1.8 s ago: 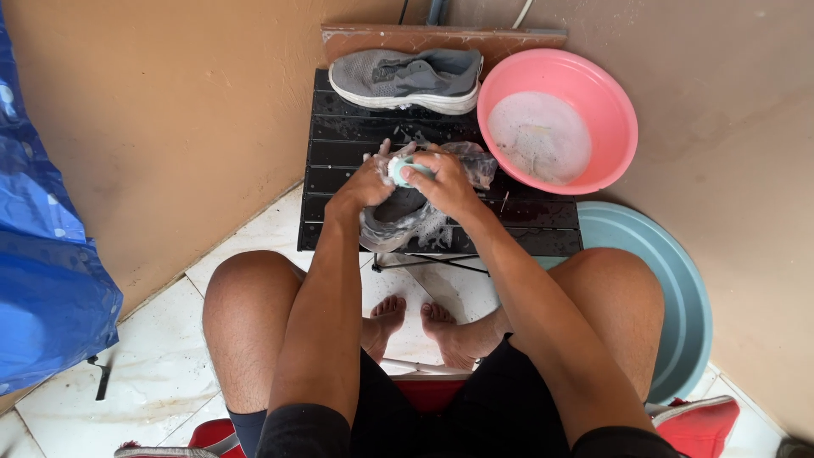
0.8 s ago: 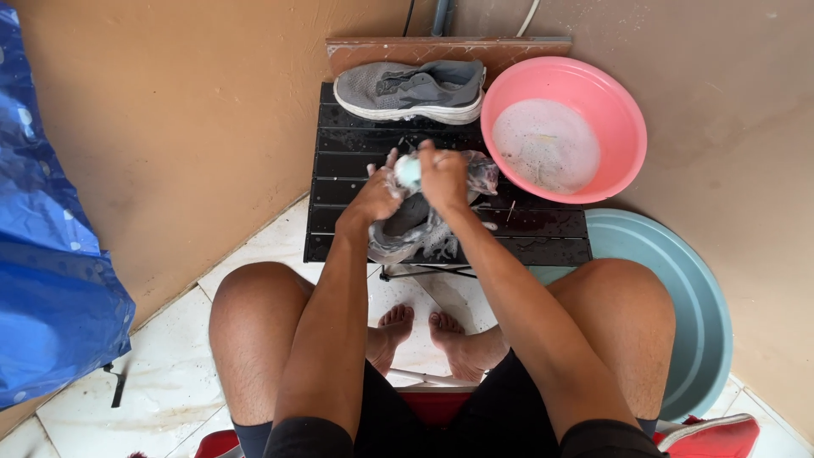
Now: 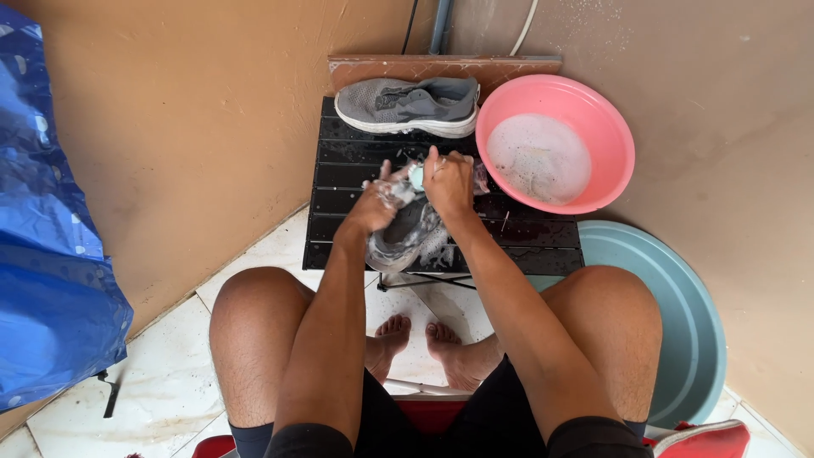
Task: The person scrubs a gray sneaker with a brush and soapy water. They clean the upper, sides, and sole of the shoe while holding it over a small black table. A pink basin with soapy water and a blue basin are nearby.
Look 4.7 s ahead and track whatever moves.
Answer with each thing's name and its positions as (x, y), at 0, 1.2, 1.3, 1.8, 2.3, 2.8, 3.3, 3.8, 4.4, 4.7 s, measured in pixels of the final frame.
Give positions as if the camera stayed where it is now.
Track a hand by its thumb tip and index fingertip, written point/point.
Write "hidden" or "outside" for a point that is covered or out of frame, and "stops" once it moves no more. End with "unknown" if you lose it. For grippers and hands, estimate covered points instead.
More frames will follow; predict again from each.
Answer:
soapy gray sneaker: (417, 219) (417, 213) (422, 218) (417, 214) (414, 194) (418, 188) stops
light blue scrub brush: (420, 177) (407, 181) (426, 173) (439, 142) (544, 186) (434, 228) (440, 228) (444, 228) (438, 211) (438, 214)
left hand: (407, 199)/(419, 180) (396, 191)/(397, 161) (407, 192)/(412, 164) (401, 186)/(395, 164) (392, 202)/(381, 191) (431, 208)/(396, 156) (444, 205)/(404, 147) (440, 209)/(423, 172) (420, 210)/(413, 177) (419, 206)/(416, 172)
right hand: (434, 147)/(434, 179) (406, 153)/(413, 182) (435, 145)/(439, 175) (450, 115)/(457, 135) (527, 175)/(531, 173) (418, 216)/(440, 237) (442, 190)/(445, 195) (443, 206)/(442, 218) (427, 203)/(435, 207) (431, 197)/(438, 203)

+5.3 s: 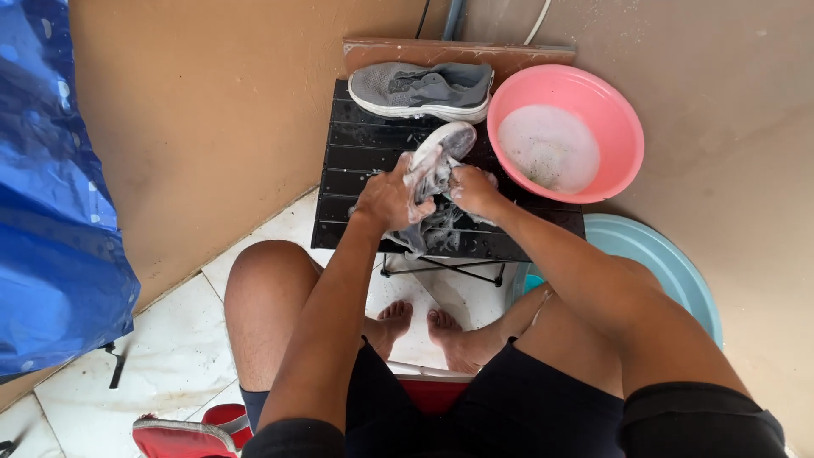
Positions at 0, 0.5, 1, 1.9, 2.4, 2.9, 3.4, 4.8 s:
soapy gray sneaker: (427, 178) (430, 180) (434, 180) (438, 187) (437, 200) (434, 162) (447, 169) (447, 115)
light blue scrub brush: (443, 221) (442, 227) (431, 245) (437, 251) (440, 254) (438, 229) hidden (457, 229)
left hand: (427, 205)/(423, 171) (426, 201)/(430, 161) (435, 187)/(431, 155) (431, 199)/(410, 177) (437, 190)/(419, 200) (429, 175)/(418, 166) (432, 176)/(425, 181) (422, 146)/(420, 148)
right hand: (444, 194)/(454, 195) (422, 214)/(423, 218) (422, 212)/(424, 225) (434, 223)/(438, 231) (437, 234)/(436, 239) (439, 207)/(462, 178) (421, 226)/(432, 220) (452, 203)/(456, 183)

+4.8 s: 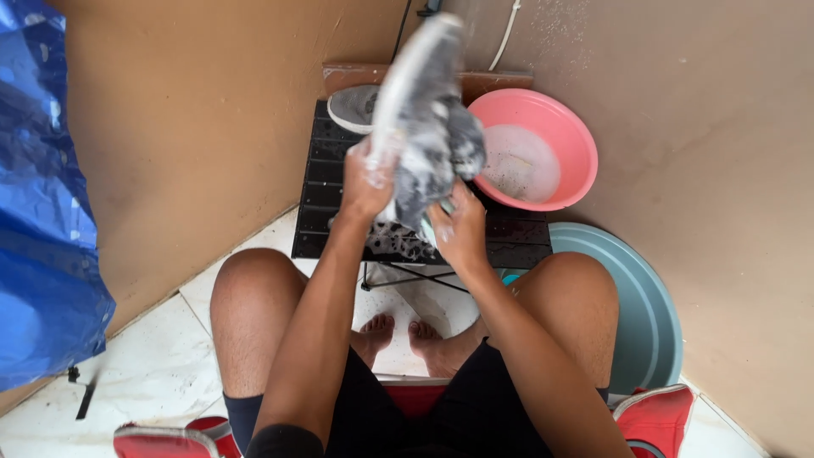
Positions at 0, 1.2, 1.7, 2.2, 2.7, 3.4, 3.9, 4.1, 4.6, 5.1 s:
soapy gray sneaker: (421, 121) (398, 118) (425, 132) (380, 110) (387, 131) (401, 207) (395, 203) (395, 208) (395, 229) (400, 224)
light blue scrub brush: (434, 223) (433, 224) (469, 181) (438, 211) (465, 195) (514, 191) (436, 189) (424, 196) (424, 172) (417, 181)
left hand: (399, 148)/(398, 150) (370, 142)/(381, 163) (403, 143)/(419, 175) (352, 118)/(374, 149) (362, 151)/(384, 167) (390, 200)/(379, 163) (387, 195)/(403, 165) (392, 187)/(395, 176) (392, 192)/(396, 189) (379, 207)/(387, 192)
right hand: (428, 199)/(431, 181) (430, 200)/(431, 207) (458, 170)/(456, 170) (444, 191)/(444, 200) (478, 166)/(480, 175) (499, 179)/(511, 174) (414, 201)/(428, 184) (422, 200)/(420, 193) (419, 189)/(415, 162) (410, 195)/(418, 191)

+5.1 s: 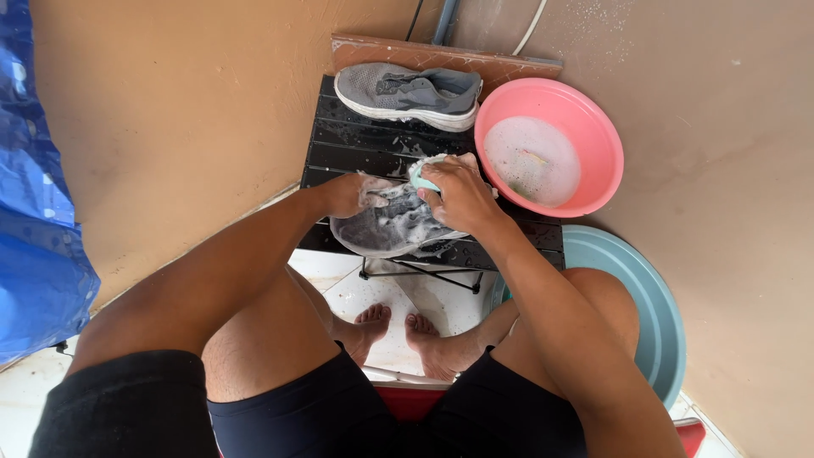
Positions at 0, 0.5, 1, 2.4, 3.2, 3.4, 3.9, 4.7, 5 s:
soapy gray sneaker: (404, 219) (402, 221) (401, 221) (390, 213) (390, 218) (402, 195) (395, 197) (405, 196) (405, 187)
light blue scrub brush: (426, 177) (423, 173) (409, 180) (408, 179) (409, 186) (380, 200) (429, 155) (425, 159) (427, 152)
left hand: (383, 200)/(392, 183) (387, 194)/(391, 182) (383, 192)/(394, 171) (380, 193)/(396, 187) (372, 201)/(394, 181) (367, 193)/(390, 175) (385, 164)/(398, 158) (387, 177)/(406, 154) (394, 163)/(411, 140)
right hand: (417, 192)/(426, 188) (415, 186)/(427, 181) (403, 192)/(412, 186) (400, 191)/(413, 193) (402, 206)/(413, 193) (370, 216)/(385, 212) (416, 170)/(430, 166) (416, 173)/(426, 160) (418, 165)/(427, 151)

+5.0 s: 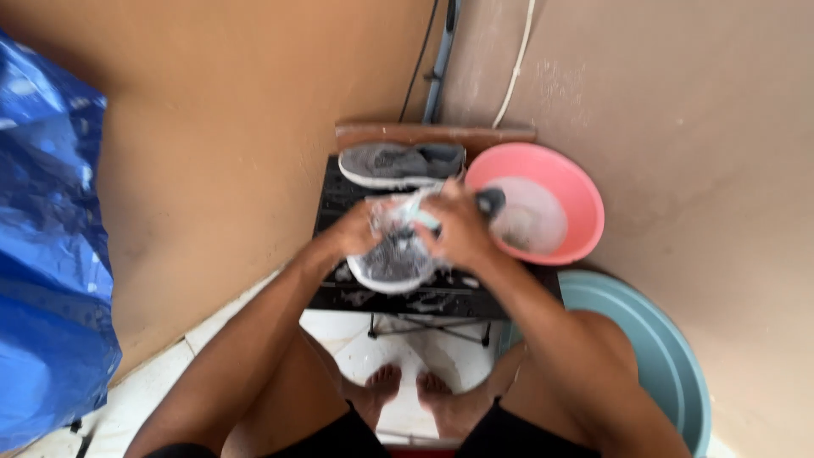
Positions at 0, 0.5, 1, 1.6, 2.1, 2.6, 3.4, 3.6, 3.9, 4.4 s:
soapy gray sneaker: (406, 246) (415, 255) (404, 238) (380, 251) (379, 251) (390, 264) (381, 266) (389, 257) (406, 288) (394, 246)
light blue scrub brush: (422, 214) (413, 225) (440, 196) (524, 243) (475, 204) (428, 230) (426, 234) (427, 230) (434, 235) (437, 239)
left hand: (395, 225)/(409, 204) (394, 240)/(415, 211) (386, 222)/(402, 196) (382, 236)/(381, 197) (412, 258)/(409, 236) (386, 250)/(398, 240) (380, 255)/(363, 254) (377, 232)/(377, 237) (409, 269)/(387, 248) (403, 233)/(398, 194)
right hand: (415, 226)/(422, 213) (405, 235)/(417, 234) (433, 209)/(447, 211) (511, 239)/(515, 233) (467, 212)/(473, 207) (418, 255)/(435, 225) (430, 260)/(424, 238) (431, 257)/(425, 233) (436, 259)/(432, 234) (440, 248)/(437, 237)

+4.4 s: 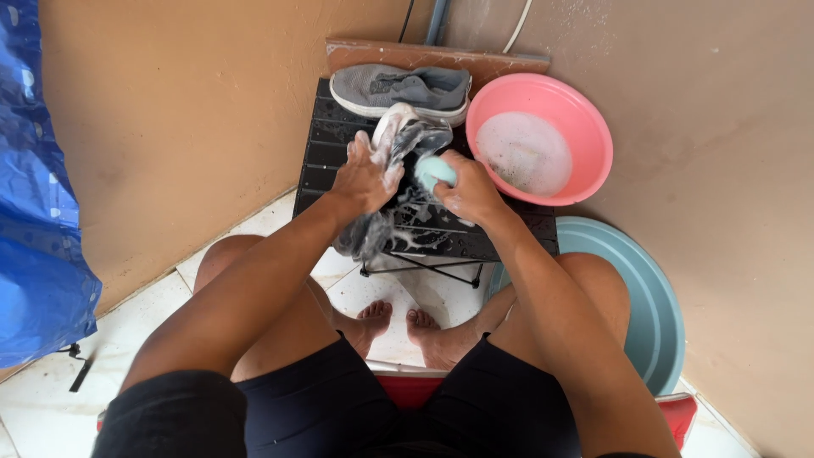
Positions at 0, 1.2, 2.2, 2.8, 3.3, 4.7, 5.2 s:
soapy gray sneaker: (388, 178) (413, 203) (410, 206) (410, 203) (407, 200) (399, 201) (402, 194)
light blue scrub brush: (435, 173) (416, 219) (438, 205) (419, 218) (421, 202) (420, 198) (438, 179)
left hand: (398, 165)/(394, 120) (442, 185)/(427, 164) (432, 183)/(414, 166) (421, 182)/(407, 169) (412, 186)/(398, 164) (409, 189)/(415, 156) (412, 181)/(414, 149)
right hand: (437, 183)/(434, 170) (419, 231)/(421, 218) (429, 218)/(451, 193) (412, 235)/(424, 215) (410, 216)/(427, 196) (406, 212)/(432, 181) (447, 166)/(448, 179)

